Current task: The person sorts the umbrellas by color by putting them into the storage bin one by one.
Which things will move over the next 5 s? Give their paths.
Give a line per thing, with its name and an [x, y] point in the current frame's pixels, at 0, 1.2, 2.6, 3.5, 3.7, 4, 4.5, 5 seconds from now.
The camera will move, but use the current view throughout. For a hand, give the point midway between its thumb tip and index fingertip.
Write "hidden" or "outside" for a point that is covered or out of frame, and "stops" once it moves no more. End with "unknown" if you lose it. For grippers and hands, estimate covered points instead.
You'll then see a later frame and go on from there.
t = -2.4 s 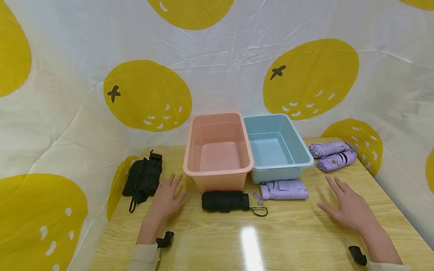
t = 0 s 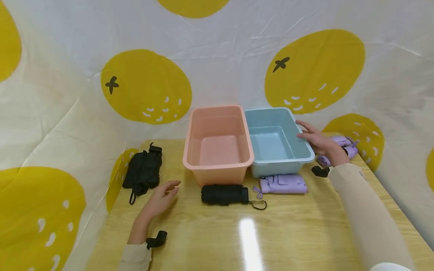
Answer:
loosely folded black umbrella: [149, 171] [149, 171] [152, 168] [158, 169] [157, 168] [156, 161] [157, 151] [167, 139]
left hand: [176, 186] [156, 158] [155, 166] [158, 166] [158, 165] [157, 157] [156, 142] [169, 131]

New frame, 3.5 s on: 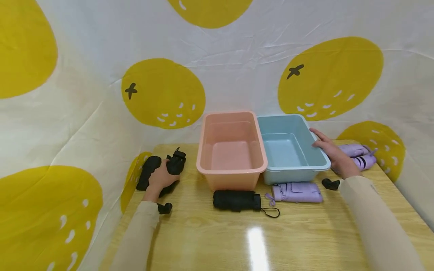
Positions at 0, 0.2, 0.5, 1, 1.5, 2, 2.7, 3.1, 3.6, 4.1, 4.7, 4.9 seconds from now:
loosely folded black umbrella: [171, 172] [170, 171] [170, 164] [171, 154] [182, 143] [198, 132] [222, 129] [228, 132] [233, 137] [236, 143] [235, 153] [235, 154]
left hand: [171, 169] [171, 168] [170, 160] [171, 146] [183, 135] [201, 125] [227, 122] [234, 125] [237, 131] [240, 135] [238, 148] [238, 148]

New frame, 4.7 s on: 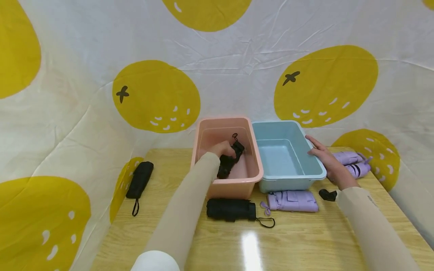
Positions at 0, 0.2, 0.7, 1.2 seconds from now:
left hand: [233, 154] [233, 154] [227, 138] [206, 121]

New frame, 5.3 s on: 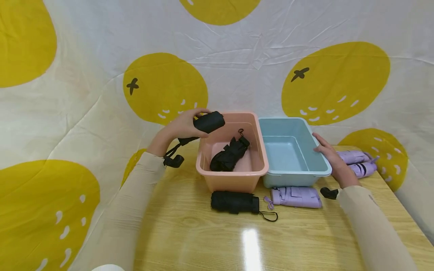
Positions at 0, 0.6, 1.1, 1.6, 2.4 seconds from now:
black umbrella in sleeve: [201, 126] [226, 125] [234, 131] [236, 140] [235, 147]
left hand: [209, 124] [234, 124] [242, 131] [242, 138] [241, 144]

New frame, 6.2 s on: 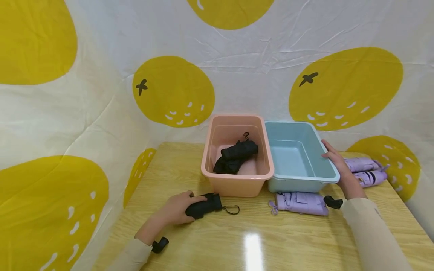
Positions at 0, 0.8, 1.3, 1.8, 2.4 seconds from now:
compact black umbrella with loop: [200, 206] [178, 179] [177, 179] [172, 167] hidden
left hand: [200, 211] [180, 179] [181, 174] [177, 162] unknown

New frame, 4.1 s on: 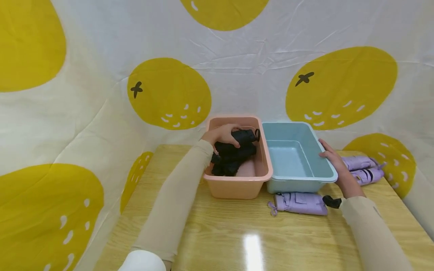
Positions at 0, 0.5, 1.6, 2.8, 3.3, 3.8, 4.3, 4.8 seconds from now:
left hand: [241, 138] [239, 142] [229, 129] [208, 139] stops
right hand: [322, 146] [323, 146] [322, 146] [322, 147] [322, 146] [340, 143] [307, 185] [294, 212]

